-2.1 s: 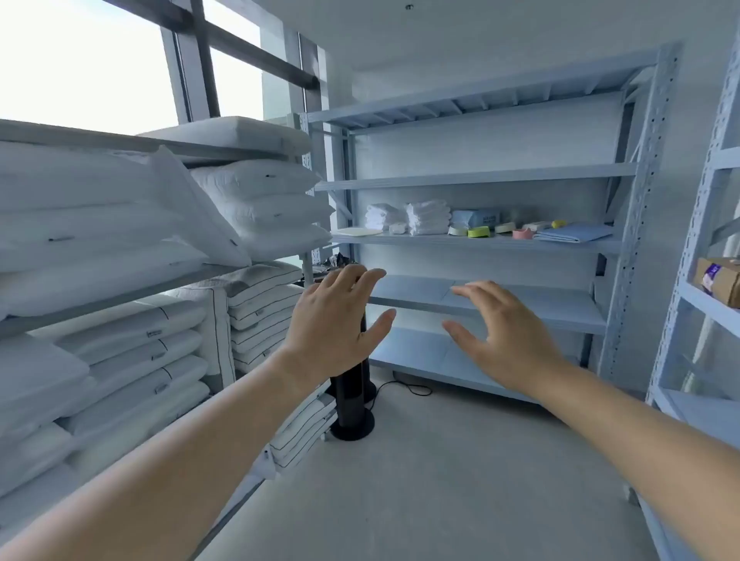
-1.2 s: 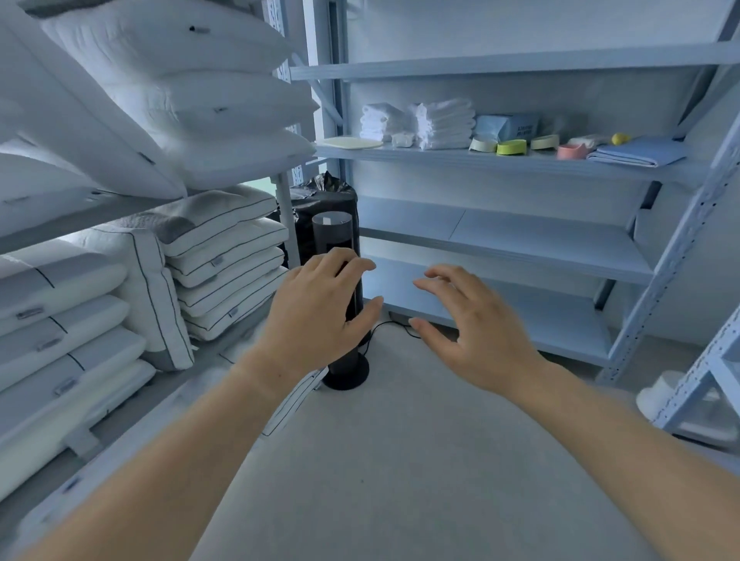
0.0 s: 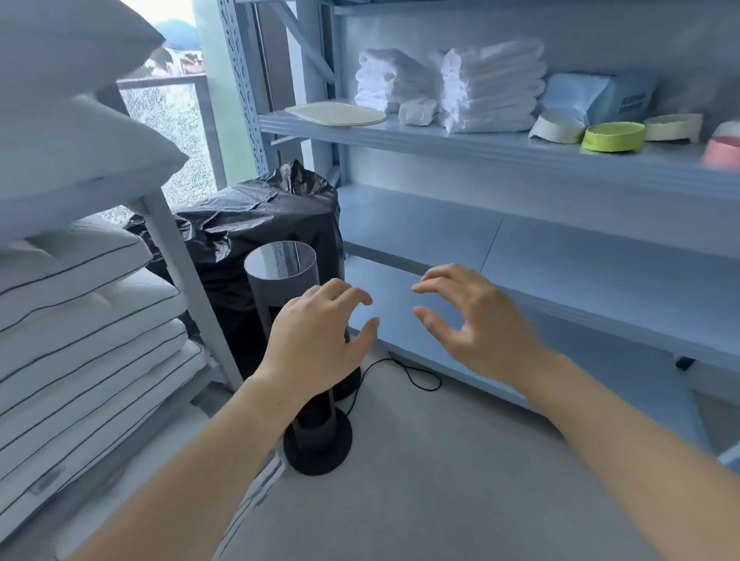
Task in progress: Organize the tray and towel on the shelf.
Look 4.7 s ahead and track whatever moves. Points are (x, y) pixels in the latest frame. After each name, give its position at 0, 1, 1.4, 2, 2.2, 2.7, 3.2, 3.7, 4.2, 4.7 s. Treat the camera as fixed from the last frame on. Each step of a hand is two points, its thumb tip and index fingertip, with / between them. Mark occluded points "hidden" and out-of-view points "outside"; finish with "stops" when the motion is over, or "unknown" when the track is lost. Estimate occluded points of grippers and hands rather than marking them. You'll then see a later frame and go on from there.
left hand: (376, 316)/(369, 302) (426, 168)/(423, 164) (412, 152)/(408, 148) (353, 118)/(351, 112) (338, 118)/(338, 110) (331, 123)/(335, 120) (334, 116)/(337, 118) (321, 125)/(330, 119) (330, 124)/(337, 121) (315, 121)/(326, 117)
right hand: (419, 309)/(414, 293) (444, 158)/(437, 160) (424, 145)/(418, 145) (363, 111)/(360, 105) (348, 111)/(345, 107) (346, 117)/(345, 114) (347, 115)/(344, 113) (350, 120)/(344, 120) (358, 117)/(353, 118) (346, 116)/(349, 120)

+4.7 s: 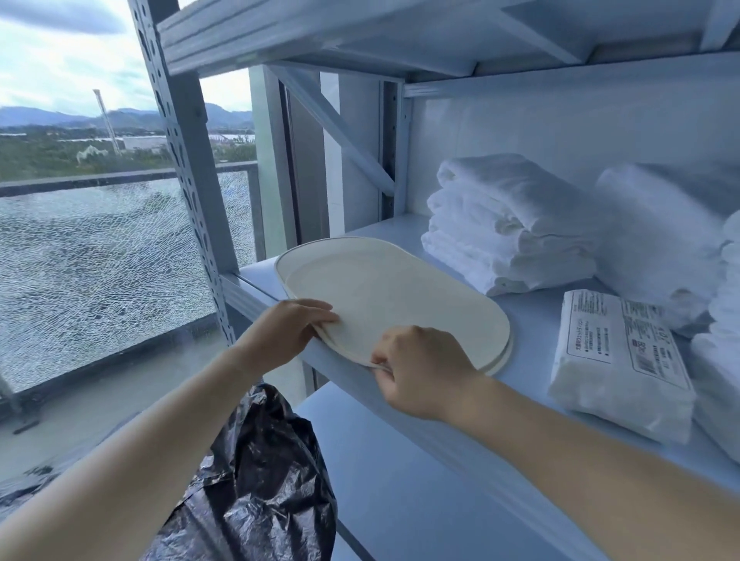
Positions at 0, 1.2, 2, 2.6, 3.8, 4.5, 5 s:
stack of cream oval trays: (391, 301) (380, 315) (381, 318) (385, 317) (383, 304) stops
left hand: (309, 325)/(338, 314) (370, 323)/(381, 312) (372, 320)/(372, 295) (379, 318)/(385, 292) (298, 324)/(330, 312) (290, 309)/(346, 295) (285, 321)/(344, 302)
right hand: (377, 360)/(386, 371) (397, 340)/(410, 315) (400, 339)/(408, 307) (399, 337)/(418, 309) (355, 365)/(360, 339) (427, 358)/(390, 343) (399, 372)/(398, 361)

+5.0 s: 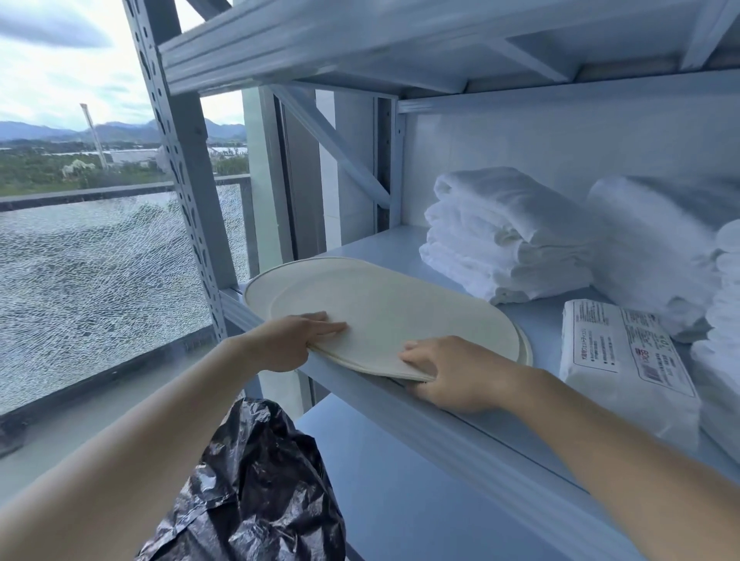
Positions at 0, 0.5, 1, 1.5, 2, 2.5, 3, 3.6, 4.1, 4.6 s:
small stack of folded white towels: (509, 234) (509, 234) (509, 234) (509, 234) (509, 234) (501, 227) (491, 226) (488, 224) (477, 223) (477, 223)
left hand: (289, 337)/(348, 316) (387, 343)/(394, 325) (387, 345)/(393, 324) (444, 293)/(452, 279) (488, 284)/(493, 260) (505, 297)/(522, 221) (453, 266)/(476, 211) (443, 275)/(483, 223) (500, 267)/(527, 216) (571, 269)/(581, 219)
right hand: (407, 386)/(405, 374) (400, 382)/(403, 339) (410, 364)/(412, 328) (496, 280)/(487, 247) (544, 251)/(533, 220) (545, 266)/(545, 214) (524, 263)/(516, 216) (526, 263)/(516, 226) (564, 255)/(560, 218) (595, 247)/(596, 211)

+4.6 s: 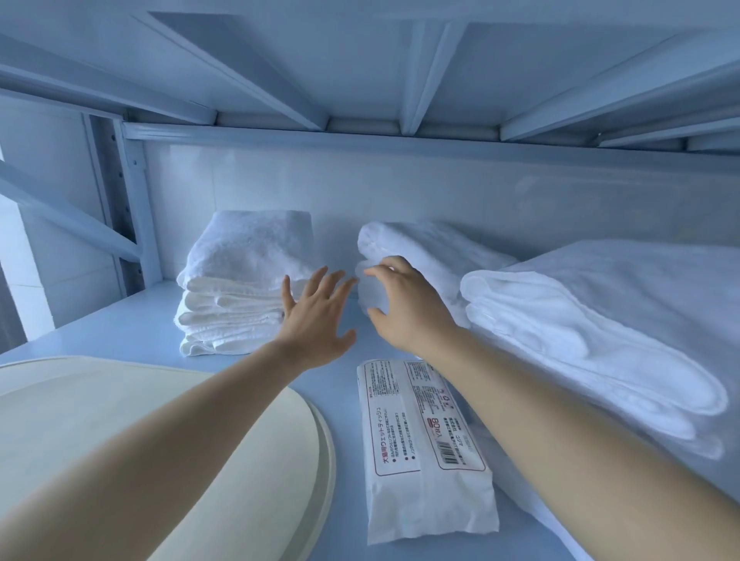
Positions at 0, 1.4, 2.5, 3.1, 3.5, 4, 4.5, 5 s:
narrow stack of folded white towels: (428, 260) (419, 270) (403, 284) (412, 272) stops
large stack of folded white towels: (613, 359) (613, 359) (613, 359) (613, 359) (701, 423) (726, 428) (723, 430) (716, 429)
left hand: (356, 325)/(355, 272) (473, 346)/(461, 275) (372, 309)/(406, 260) (464, 307)/(512, 247) (572, 410)/(589, 287) (590, 427)/(598, 306) (547, 422)/(595, 304) (530, 442)/(592, 308)
right hand: (371, 304)/(365, 264) (493, 241)/(509, 208) (469, 264)/(470, 233) (537, 249)/(537, 248) (664, 301)/(636, 285) (727, 340)/(685, 306) outside/(704, 313) (725, 478)/(733, 346)

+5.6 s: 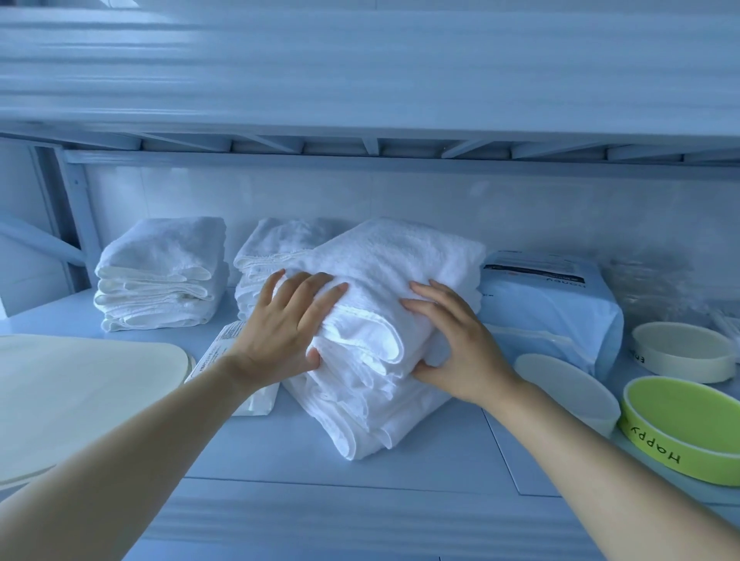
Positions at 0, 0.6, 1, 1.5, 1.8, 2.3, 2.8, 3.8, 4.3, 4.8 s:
large stack of folded white towels: (376, 327) (375, 332) (367, 329) (359, 331) (366, 340) (401, 346) (404, 333) (398, 336) stops
left hand: (308, 355)/(337, 280) (304, 409)/(308, 364) (320, 419)/(330, 406) (317, 427)/(327, 418) (343, 441)/(357, 428) (422, 442)/(426, 432) (409, 434)/(418, 419) (229, 434)/(235, 412) (214, 419)/(229, 360) (191, 397)/(216, 343)
right hand: (410, 363)/(400, 302) (369, 385)/(378, 286) (376, 381)/(385, 299) (380, 385)/(396, 303) (409, 388)/(423, 300) (464, 378)/(470, 299) (474, 373)/(472, 294) (300, 431)/(282, 376) (248, 410)/(240, 359) (229, 385)/(234, 340)

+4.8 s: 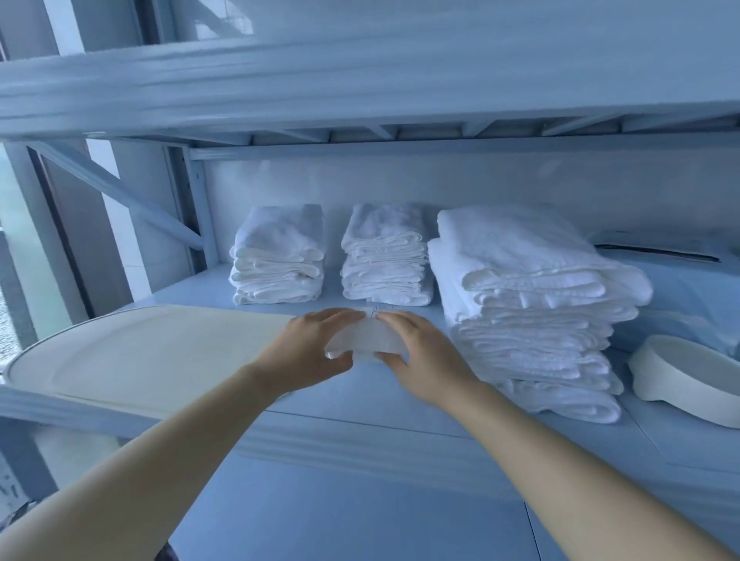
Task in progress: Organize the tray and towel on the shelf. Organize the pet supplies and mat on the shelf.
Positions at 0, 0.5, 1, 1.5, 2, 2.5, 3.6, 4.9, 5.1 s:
white pack of wet wipes: (367, 335) (368, 317) (370, 315) (372, 356) (376, 356) (376, 349) (341, 349) stops
left hand: (351, 355)/(362, 312) (345, 274)/(357, 265) (368, 327)/(332, 256) (361, 324)/(366, 325) (356, 347)/(366, 330) (376, 366)/(372, 335) (709, 420)/(686, 381) (712, 321)/(702, 294) (697, 322)/(687, 296)
right hand: (378, 347)/(377, 309) (372, 301)/(386, 263) (387, 309)/(395, 253) (386, 331)/(381, 333) (382, 353)/(377, 332) (375, 363)/(379, 334) (724, 419)/(702, 394) outside outside

